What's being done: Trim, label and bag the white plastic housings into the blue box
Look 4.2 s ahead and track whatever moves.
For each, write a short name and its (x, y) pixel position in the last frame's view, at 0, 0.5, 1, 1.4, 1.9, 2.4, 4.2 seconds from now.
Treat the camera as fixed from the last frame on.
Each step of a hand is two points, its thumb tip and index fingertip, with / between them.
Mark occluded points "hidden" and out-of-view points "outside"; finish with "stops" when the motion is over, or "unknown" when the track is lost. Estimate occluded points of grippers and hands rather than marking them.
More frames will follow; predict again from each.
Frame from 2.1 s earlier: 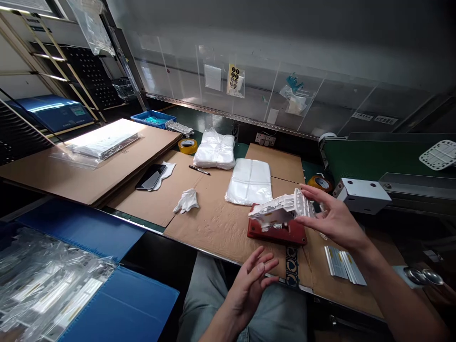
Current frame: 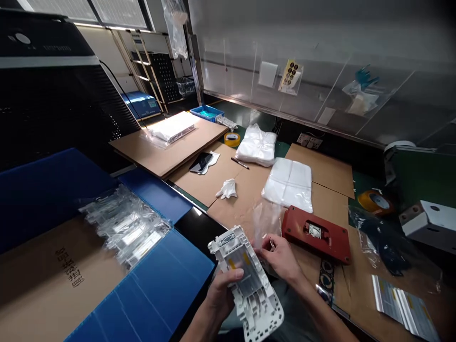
white plastic housing: (244, 280) (246, 281) (246, 287) (278, 280) (258, 290) (256, 295) (261, 328)
clear plastic bag: (266, 226) (283, 280) (321, 274) (307, 275) (278, 270) (262, 278) (265, 341)
cream-handled trimming knife: (273, 245) (310, 312) (321, 287) (307, 312) outside outside (305, 303)
left hand: (244, 271)/(253, 252) (250, 270)/(254, 258) (249, 282)/(252, 253) (267, 297)/(275, 275) (259, 265)/(250, 265) (244, 288)/(236, 295) (264, 303)/(264, 287)
right hand: (252, 248)/(263, 253) (301, 271)/(296, 284) (301, 271)/(294, 271) (291, 312)/(297, 322) outside/(265, 333) (271, 338)/outside (283, 302)/(277, 306)

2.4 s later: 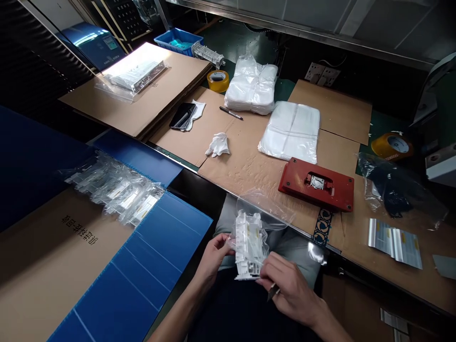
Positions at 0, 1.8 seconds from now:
white plastic housing: (249, 245) (251, 275)
clear plastic bag: (255, 231) (255, 285)
cream-handled trimming knife: (274, 290) (297, 259)
left hand: (237, 240)/(230, 246) (255, 252)/(257, 237)
right hand: (262, 278)/(263, 286) (273, 258)/(266, 261)

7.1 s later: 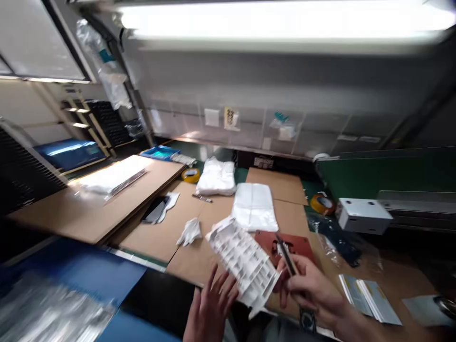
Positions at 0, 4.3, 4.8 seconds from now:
white plastic housing: (243, 263) (203, 331) (225, 338)
cream-handled trimming knife: (286, 257) outside (288, 325)
right hand: (286, 287)/(281, 273) outside/(280, 339) (285, 334)/(279, 311)

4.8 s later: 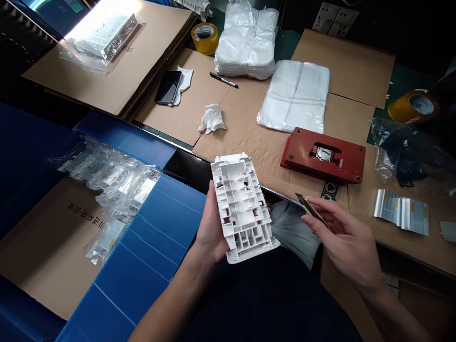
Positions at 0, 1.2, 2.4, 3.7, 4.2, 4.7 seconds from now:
white plastic housing: (242, 206) (267, 221) (224, 188) (223, 193) (222, 193) (220, 191)
cream-handled trimming knife: (313, 212) (289, 214) (310, 222) (297, 223) (292, 220) (288, 221)
left hand: (217, 182)/(254, 181) (253, 191)/(277, 200) (243, 191)/(224, 167) (244, 200)/(218, 173) (242, 199)/(216, 174) (241, 199)/(212, 174)
right hand: (306, 217)/(305, 200) (279, 292)/(260, 266) (296, 221)/(292, 200) (281, 225)/(285, 203) (271, 236)/(285, 204) (271, 234)/(280, 206)

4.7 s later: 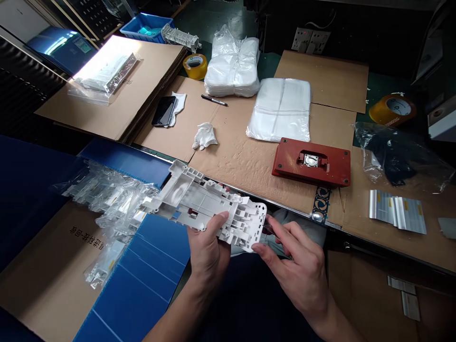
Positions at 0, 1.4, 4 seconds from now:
white plastic housing: (209, 206) (210, 207) (259, 244)
cream-handled trimming knife: (274, 231) (273, 245) (343, 197)
left hand: (229, 212)/(202, 190) (230, 209)/(201, 189) (252, 199)/(288, 212)
right hand: (259, 245)/(267, 216) (257, 253)/(259, 238) (329, 192)/(326, 201)

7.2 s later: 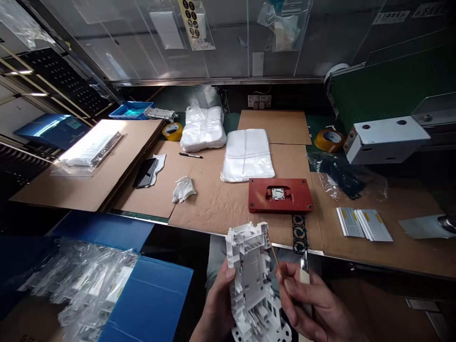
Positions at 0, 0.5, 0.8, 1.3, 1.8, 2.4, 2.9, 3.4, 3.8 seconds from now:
white plastic housing: (254, 283) (251, 281) (253, 279) (249, 281) (263, 268) (285, 273) (284, 272) (286, 267) (287, 275)
cream-handled trimming knife: (305, 278) (302, 288) (314, 300) (346, 235) outside (422, 259) (376, 251) (318, 278) (317, 272)
wooden cotton swab: (276, 258) (272, 257) (283, 252) (316, 227) (334, 214) stops
silver label with yellow marks: hidden hidden hidden hidden hidden hidden (338, 237) (292, 255) (286, 262)
left hand: (236, 267)/(247, 256) (236, 270)/(242, 240) (237, 258)/(243, 237) (234, 245)/(259, 242) (256, 247)/(267, 239) (279, 250)/(280, 241) (267, 247)/(277, 240) (283, 259)/(265, 231) (270, 252)/(272, 239)
right hand: (285, 281)/(280, 285) (282, 283)/(277, 286) (291, 287)/(285, 289) (334, 231)/(337, 226) (436, 300)/(434, 303) (397, 246)/(393, 241) (347, 242)/(348, 229) (295, 268)/(294, 263) (295, 266)/(293, 242)

